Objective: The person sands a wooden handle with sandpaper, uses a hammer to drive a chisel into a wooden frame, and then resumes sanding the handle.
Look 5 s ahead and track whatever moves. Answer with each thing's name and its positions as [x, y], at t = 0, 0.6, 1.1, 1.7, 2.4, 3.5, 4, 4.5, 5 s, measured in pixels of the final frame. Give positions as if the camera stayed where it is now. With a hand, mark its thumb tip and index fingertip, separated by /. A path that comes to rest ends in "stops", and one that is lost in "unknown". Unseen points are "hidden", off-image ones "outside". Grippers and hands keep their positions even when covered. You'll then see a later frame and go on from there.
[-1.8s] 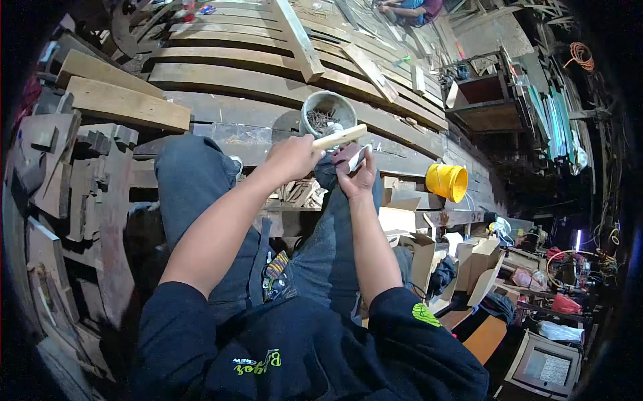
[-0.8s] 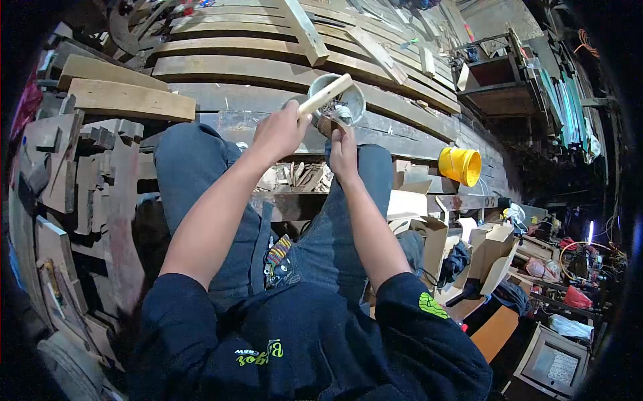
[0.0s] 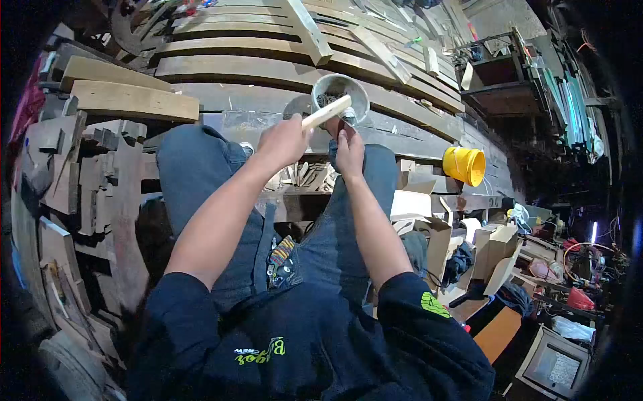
pale wooden handle: [312, 120] [320, 123] [329, 130] [336, 138] [350, 150] [349, 146] [342, 133] [339, 140] [351, 153]
maroon sandpaper piece: [339, 126] [347, 130] [356, 118] [358, 136] [377, 143] [376, 132] [369, 112] [367, 121] [383, 128]
left hand: [312, 128]/[298, 127] [317, 134]/[304, 131] [326, 142]/[313, 139] [319, 150]/[316, 139] [336, 160]/[323, 158] [332, 161]/[323, 153] [339, 156]/[330, 157] [338, 163]/[329, 162] [351, 176]/[336, 177]
right hand: [342, 131]/[341, 122] [361, 125]/[354, 119] [376, 123]/[361, 110] [367, 122]/[363, 120] [385, 122]/[383, 135] [381, 105]/[383, 122] [380, 83]/[377, 100] [371, 96]/[377, 113] [382, 108]/[380, 121]

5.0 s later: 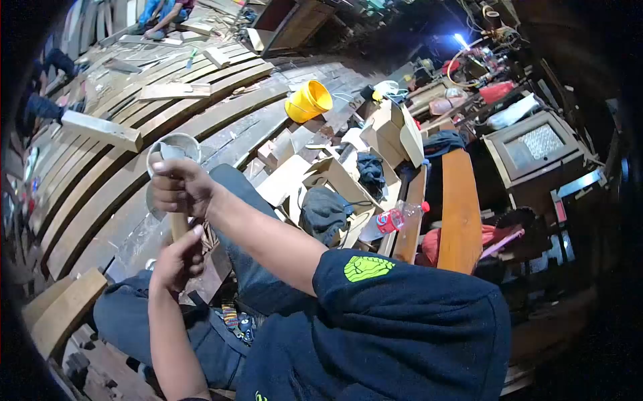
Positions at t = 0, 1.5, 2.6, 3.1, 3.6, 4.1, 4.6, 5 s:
pale wooden handle: [178, 214] [189, 212] [189, 228] [192, 219] [195, 206] [195, 207] [200, 214] [197, 209]
maroon sandpaper piece: [175, 175] [195, 189] [202, 191] [197, 193] [207, 184] stops
left hand: [197, 225]/[192, 236] [194, 228]/[184, 227] [177, 210]/[198, 229] [202, 208]/[213, 223] [198, 222]/[186, 222] [190, 218]/[182, 223] [215, 231]/[208, 239] [201, 225]/[195, 228]
right hand: [159, 166]/[170, 173] [188, 159]/[190, 174] [230, 150]/[170, 163] [192, 154]/[200, 169] [202, 148]/[206, 161] [194, 155]/[201, 164] stops

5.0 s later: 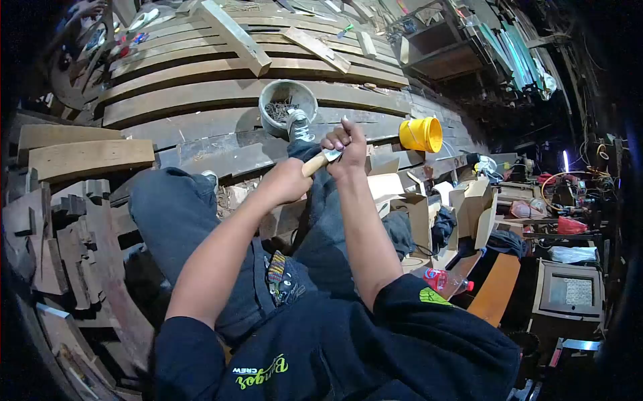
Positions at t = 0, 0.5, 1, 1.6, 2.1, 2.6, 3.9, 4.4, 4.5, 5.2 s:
pale wooden handle: [315, 163] [317, 164] [316, 161] [314, 165] [312, 165] [278, 146] [281, 175] [289, 107] [299, 74] [244, 83]
maroon sandpaper piece: [337, 152] [335, 152] [335, 153] [333, 153] [331, 153] [367, 116] [324, 92] [298, 132] [295, 122] [262, 90]
left hand: [308, 179]/[299, 178] [307, 178]/[299, 169] [310, 173]/[299, 165] [305, 179]/[296, 173] [306, 177]/[296, 171] [277, 158]/[263, 156] [280, 189]/[269, 182] [287, 123]/[274, 117] [295, 88]/[283, 82] [244, 95]/[234, 91]
right hand: [348, 119]/[351, 135] [349, 120]/[349, 133] [350, 125]/[348, 136] [347, 121]/[347, 136] [345, 122]/[345, 136] [393, 100]/[379, 101] [329, 74]/[325, 80] [309, 110]/[303, 112] [304, 106]/[297, 108] [283, 74]/[269, 82]

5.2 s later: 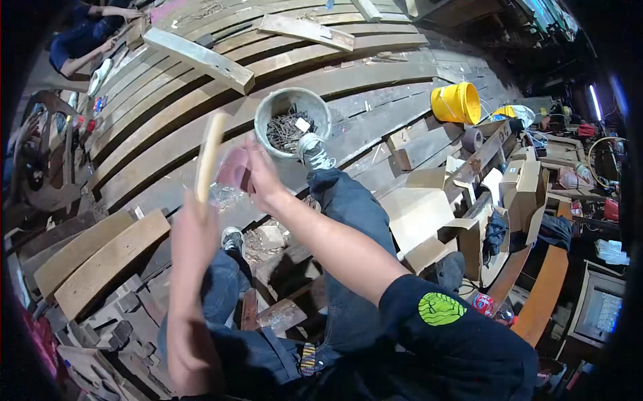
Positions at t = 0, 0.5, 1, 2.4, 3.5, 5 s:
pale wooden handle: [204, 182] [247, 193] [253, 190] [247, 196] [456, 374] [464, 393]
maroon sandpaper piece: [234, 169] [253, 179] [255, 183] [251, 190] [469, 379] [468, 392]
left hand: [211, 205]/[198, 199] [253, 213]/[248, 230] [255, 206]/[257, 229] [272, 213]/[262, 222] [437, 383]/[426, 373] [293, 391]/[266, 379]
right hand: [253, 135]/[241, 148] [247, 132]/[253, 147] [241, 141]/[238, 138] [224, 153]/[224, 154] [490, 361]/[488, 356] [494, 380]/[492, 380]

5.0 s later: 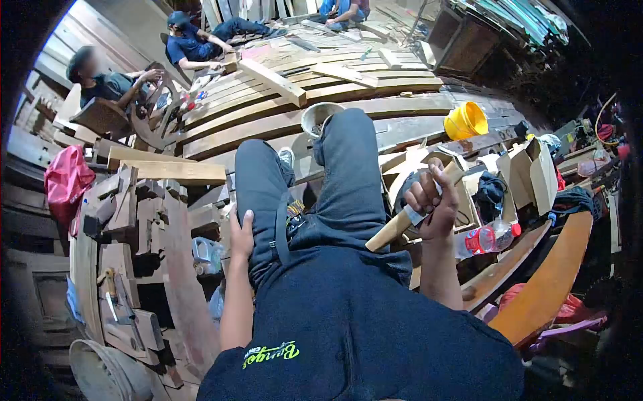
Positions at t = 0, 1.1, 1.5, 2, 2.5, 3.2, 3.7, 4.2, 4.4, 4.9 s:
pale wooden handle: [413, 211] [447, 208] [441, 212] [485, 247] [474, 240] [454, 253] [392, 176] [351, 134] [338, 83] [330, 112]
maroon sandpaper piece: [418, 209] [452, 208] [444, 213] [489, 248] [475, 242] [451, 262] hidden hidden hidden hidden
left hand: [249, 211]/[237, 203] [213, 208]/[224, 199] [178, 218]/[181, 195] [183, 225]/[179, 210] [190, 214]/[192, 191] [208, 214]/[215, 194] [295, 222]/[268, 180] [351, 168]/[344, 154] [342, 148]/[337, 144] [339, 144]/[334, 133]
right hand: [438, 166]/[437, 170] [477, 170]/[474, 171] [466, 171]/[465, 176] [527, 215]/[521, 210] [502, 206]/[493, 203] [465, 227]/[450, 220] [373, 157]/[378, 148] [384, 125]/[384, 126] [350, 72]/[347, 70] [324, 80]/[324, 88]

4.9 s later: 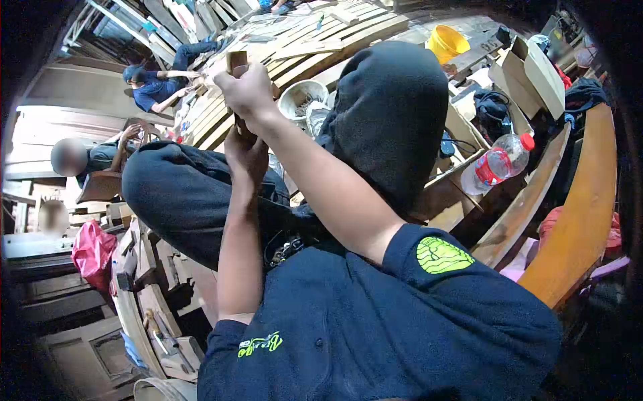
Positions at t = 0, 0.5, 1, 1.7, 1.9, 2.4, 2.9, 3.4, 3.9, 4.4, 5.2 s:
pale wooden handle: [242, 100] [263, 94] [262, 94] [248, 109] [245, 101] [254, 95] [255, 102] [250, 100] [260, 95] [256, 93] [242, 110]
maroon sandpaper piece: hidden hidden [256, 100] [245, 122] [242, 116] [245, 117] [248, 119] [251, 120] [252, 106] [248, 110] [243, 129]
left hand: [267, 125]/[261, 117] [266, 123]/[258, 125] [271, 126]/[259, 120] [281, 135]/[278, 138] [274, 125]/[268, 130] [271, 121]/[263, 123] [282, 129]/[268, 123] [276, 126]/[266, 123] [285, 132]/[263, 113] [275, 128]/[265, 128] [273, 133]/[274, 144]
right hand: [219, 77]/[224, 83] [240, 60]/[246, 64] [237, 55]/[244, 60] [209, 86]/[213, 83] [211, 83]/[217, 78] [220, 74]/[227, 70] [229, 75]/[238, 68] [221, 77]/[226, 65] [234, 60]/[236, 65] [226, 72]/[229, 65] [207, 100]/[196, 92]

